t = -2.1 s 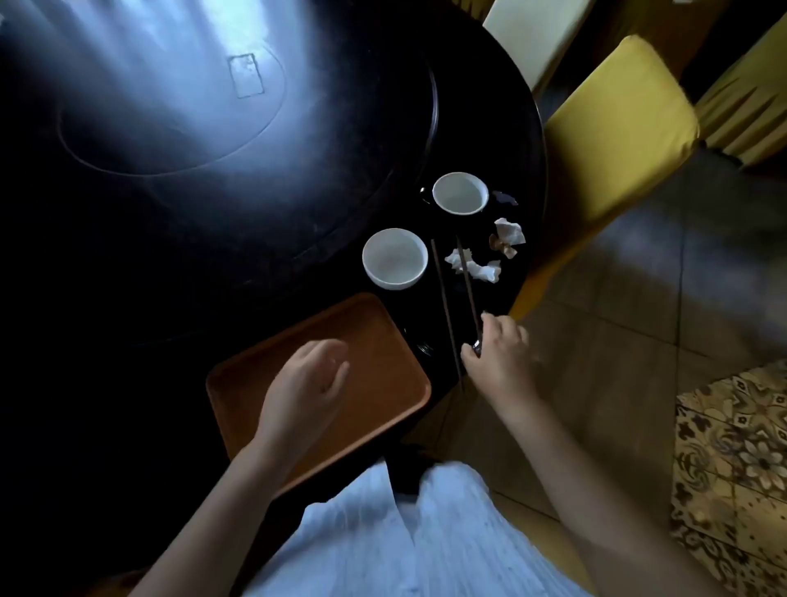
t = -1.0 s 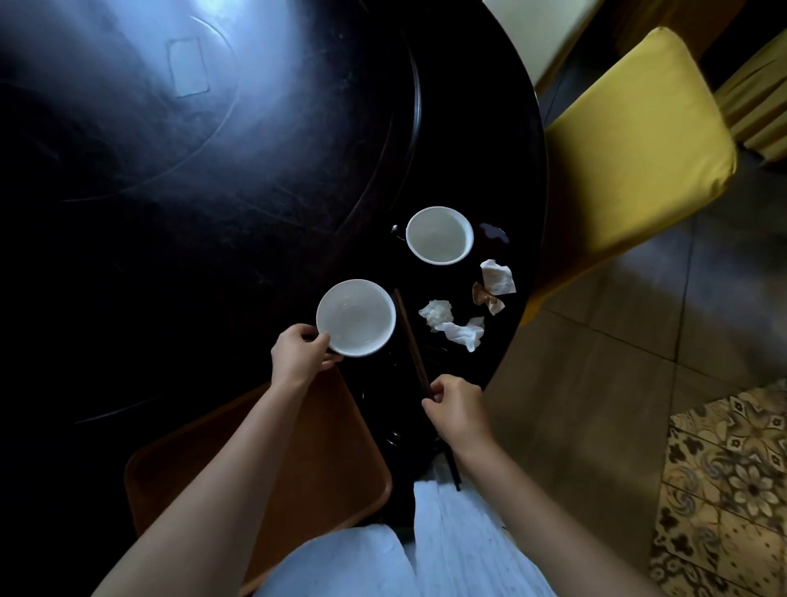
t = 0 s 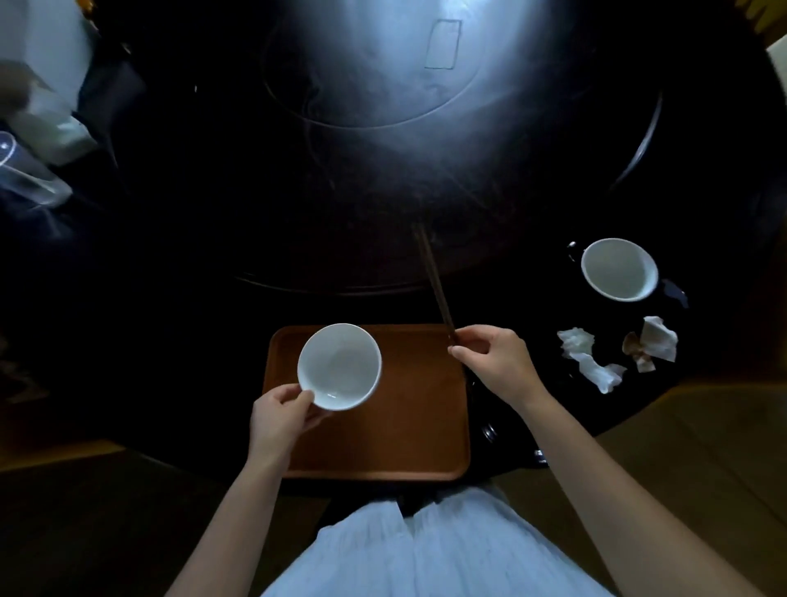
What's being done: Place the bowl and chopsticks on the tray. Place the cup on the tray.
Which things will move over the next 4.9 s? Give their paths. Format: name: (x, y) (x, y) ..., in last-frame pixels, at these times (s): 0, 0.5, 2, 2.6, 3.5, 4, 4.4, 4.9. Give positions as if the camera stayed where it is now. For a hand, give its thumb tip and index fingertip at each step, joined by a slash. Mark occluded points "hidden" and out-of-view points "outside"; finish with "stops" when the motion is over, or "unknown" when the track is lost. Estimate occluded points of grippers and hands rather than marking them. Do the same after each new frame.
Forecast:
white bowl: (339, 366) (316, 369) (301, 373) (304, 361) stops
pair of dark chopsticks: (450, 326) (397, 341) (361, 348) (362, 332) (384, 343) hidden hidden hidden
black saucer: (514, 421) (514, 421) (514, 421) (514, 421) (514, 421) (514, 421) (533, 405) (521, 403)
left hand: (310, 390)/(309, 384) (285, 388)/(289, 381) (270, 387)/(274, 380) (272, 375)/(275, 368) (426, 413)/(434, 388) (509, 386)/(507, 336) (489, 370)/(492, 365) (471, 384)/(471, 376)
right hand: (449, 347)/(450, 335) (426, 343)/(417, 341) (393, 352)/(396, 343) (400, 337)/(397, 335) (517, 404)/(527, 379) (616, 325)/(626, 285) (643, 295)/(642, 299) (630, 292)/(630, 289)

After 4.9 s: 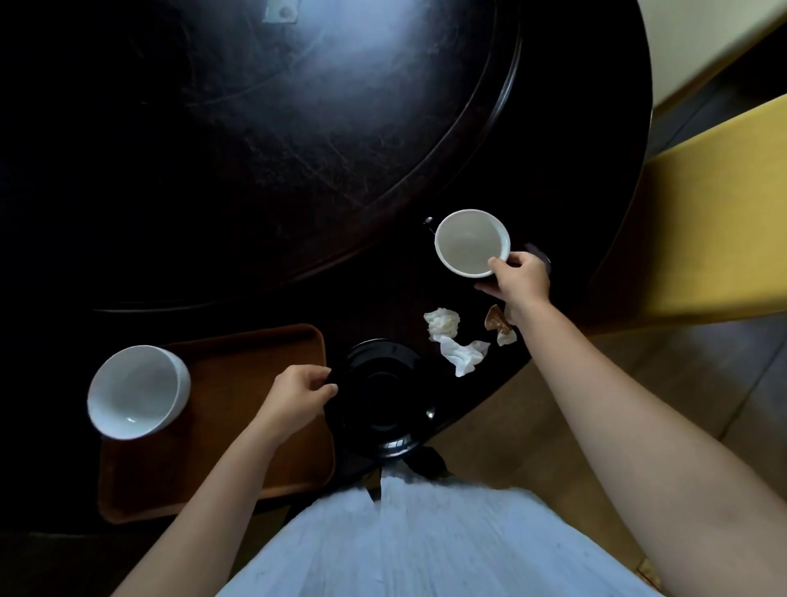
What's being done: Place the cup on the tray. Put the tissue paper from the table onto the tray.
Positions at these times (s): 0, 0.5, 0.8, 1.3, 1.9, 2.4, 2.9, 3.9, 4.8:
black cup with white interior: (471, 244) (438, 258) (343, 311) (269, 388) (250, 395) (245, 393) (240, 380) (252, 382) (252, 382)
black saucer: (384, 398) (320, 387) (280, 385) (272, 415) (263, 419) (258, 418) (253, 406) (270, 394) (270, 394)
left hand: (333, 385)/(337, 375) (273, 406)/(278, 394) (237, 411)/(234, 395) (228, 421)/(228, 412) (237, 445)/(236, 437) (237, 439)/(233, 437) (217, 417)/(216, 413) (290, 457)/(294, 453) (465, 374)/(456, 332)
right hand: (490, 264)/(493, 260) (466, 279)/(457, 272) (376, 325)/(367, 314) (306, 386)/(299, 377) (251, 441)/(244, 350) (242, 435)/(247, 344) (234, 424)/(246, 334) (335, 405)/(346, 383) (484, 339)/(502, 296)

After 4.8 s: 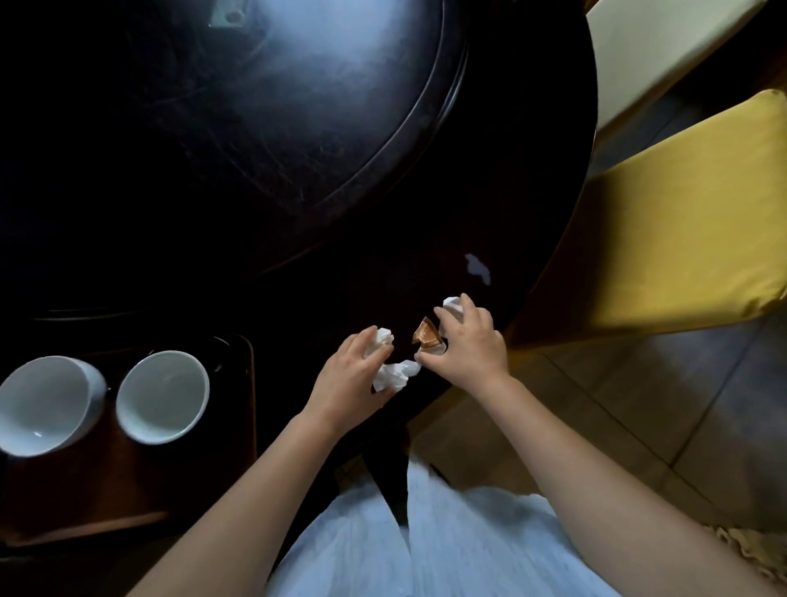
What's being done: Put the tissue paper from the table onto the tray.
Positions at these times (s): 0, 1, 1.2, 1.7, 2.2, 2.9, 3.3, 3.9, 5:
crumpled off-white tissue ball: (381, 340) (372, 355) (372, 355) (346, 365) (196, 469) (133, 476) stops
crumpled white tissue: (396, 374) (381, 374) (381, 374) (354, 385) (199, 494) (137, 489) (146, 488) (144, 499) (423, 404)
torn brown and white wrapper: (435, 327) (440, 322) (437, 326) (390, 350) (266, 442) (204, 471) (206, 469) (219, 470) (219, 470)
left hand: (394, 387)/(388, 345) (373, 381)/(379, 351) (375, 383)/(380, 352) (357, 387)/(354, 368) (215, 501)/(206, 470) (131, 495)/(136, 477) (123, 521)/(118, 458) (124, 519)/(114, 457) (333, 418)/(327, 375)
right hand: (416, 352)/(439, 308) (438, 325)/(456, 305) (440, 324)/(447, 313) (392, 347)/(390, 339) (272, 438)/(263, 429) (208, 481)/(204, 467) (181, 517)/(192, 473) (150, 500)/(147, 491) (427, 421)/(427, 404)

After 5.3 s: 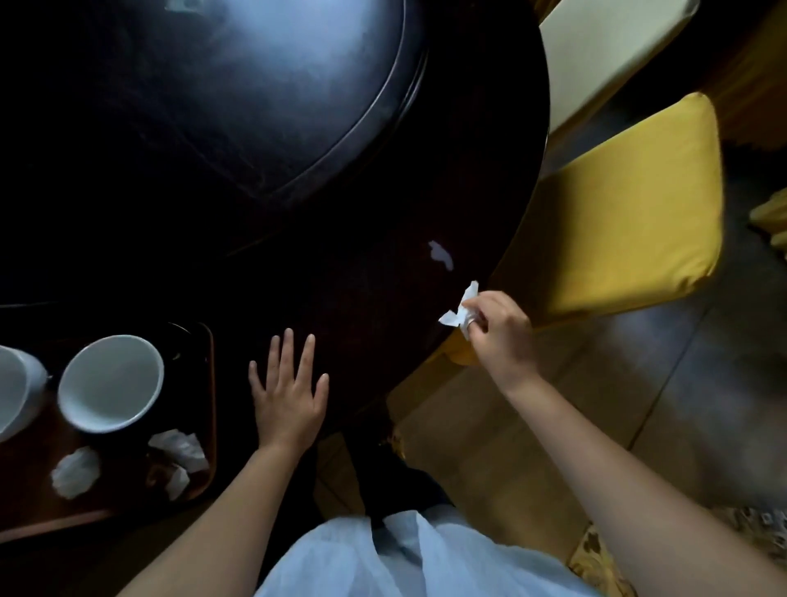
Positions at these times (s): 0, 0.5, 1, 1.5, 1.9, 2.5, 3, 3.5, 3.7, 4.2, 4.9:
crumpled white tissue: (462, 310) (455, 267) (450, 268) (439, 231) (432, 256) (436, 283) (435, 334) (441, 318) (435, 355) (415, 359) (237, 419)
left hand: (323, 374)/(305, 336) (323, 375)/(308, 340) (321, 374)/(307, 339) (321, 375)/(306, 338) (321, 374)/(307, 339) (321, 374)/(307, 339) (321, 374)/(308, 339) (322, 374)/(308, 339) (322, 373)/(308, 338) (331, 378)/(308, 334) (64, 514)/(66, 484)
right hand: (473, 320)/(467, 307) (461, 266)/(460, 252) (458, 264)/(455, 253) (450, 222)/(443, 218) (446, 254)/(434, 246) (452, 284)/(442, 276) (452, 337)/(440, 328) (453, 314)/(443, 307) (448, 345)/(434, 343) (428, 357)/(414, 345) (239, 417)/(218, 410)

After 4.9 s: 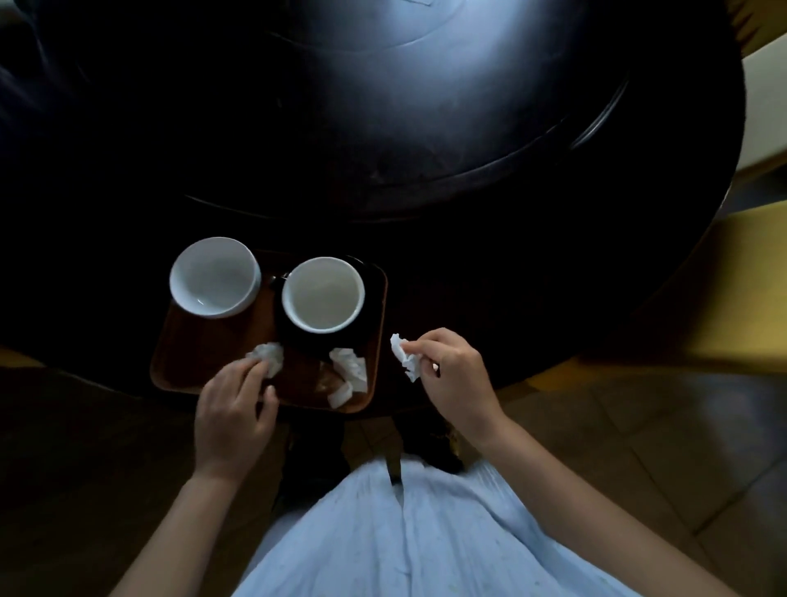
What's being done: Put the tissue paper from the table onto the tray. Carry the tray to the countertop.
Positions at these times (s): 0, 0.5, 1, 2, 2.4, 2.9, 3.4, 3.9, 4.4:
brown tray: (271, 330) (271, 330) (271, 330) (274, 330) (275, 330) (280, 335) (325, 347) (352, 424) outside
white bowl: (215, 277) (215, 277) (215, 277) (215, 277) (215, 277) (229, 281) (277, 285) (347, 330) (414, 568)
pair of dark chopsticks: hidden hidden hidden hidden hidden hidden (344, 274) (415, 364) outside
black cup with white interior: (323, 295) (323, 295) (323, 295) (323, 295) (323, 295) (329, 292) (388, 320) (431, 456) outside
black saucer: (327, 313) (327, 313) (327, 313) (327, 313) (327, 313) (330, 313) (382, 336) (417, 455) outside
crumpled off-white tissue ball: (267, 358) (267, 358) (267, 358) (267, 358) (267, 358) (271, 365) (313, 380) (325, 450) outside
crumpled white tissue: (405, 356) (280, 372) (217, 351) (230, 359) (230, 359) (233, 366) (274, 376) (292, 415) outside
torn brown and white wrapper: (342, 375) (342, 375) (342, 375) (342, 375) (342, 375) (351, 378) (394, 410) (384, 539) outside
left hand: (268, 385)/(264, 364) (179, 370)/(185, 333) (178, 373)/(180, 331) (175, 326)/(172, 304) (167, 325)/(175, 319) (173, 333)/(191, 319) (217, 333)/(237, 320) (264, 345)/(292, 337) (328, 503)/(349, 529)
right hand: (424, 353)/(407, 341) (277, 376)/(267, 359) (203, 361)/(209, 360) (382, 335)/(397, 323) (379, 342)/(385, 333) (385, 343)/(387, 332) (434, 374)/(432, 363) (443, 524)/(446, 523) outside

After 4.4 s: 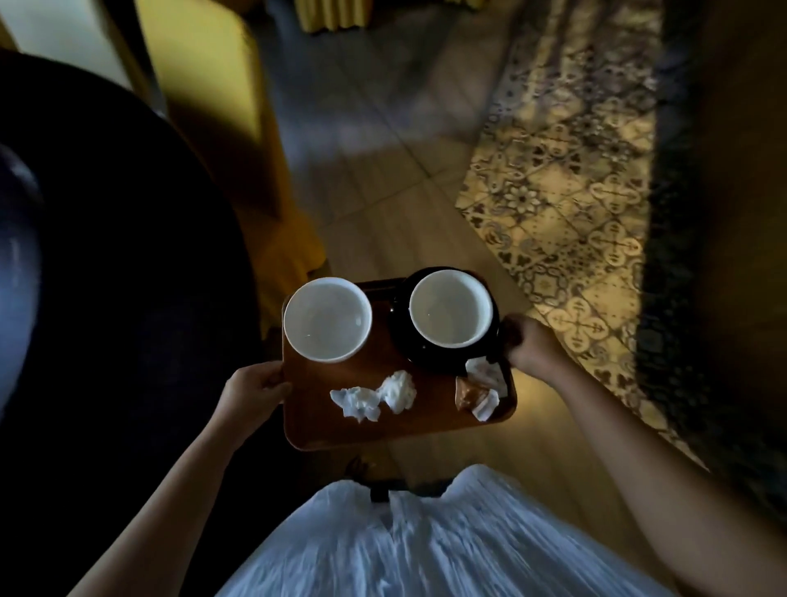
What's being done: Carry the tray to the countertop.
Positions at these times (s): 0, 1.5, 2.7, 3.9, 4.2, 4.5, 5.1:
brown tray: (396, 362) outside outside outside outside outside outside
white bowl: (327, 319) outside outside outside outside outside outside
pair of dark chopsticks: (386, 291) outside outside outside outside outside outside
black cup with white interior: (450, 310) outside outside outside outside outside outside
black saucer: (444, 327) outside outside outside outside outside outside
crumpled off-white tissue ball: (397, 391) outside outside outside outside outside outside
crumpled white tissue: (357, 402) outside outside outside outside outside outside
torn brown and white wrapper: (481, 388) outside outside outside outside outside outside
left hand: (288, 390)/(304, 371) outside outside outside outside outside outside
right hand: (494, 344)/(497, 342) outside outside outside outside outside outside

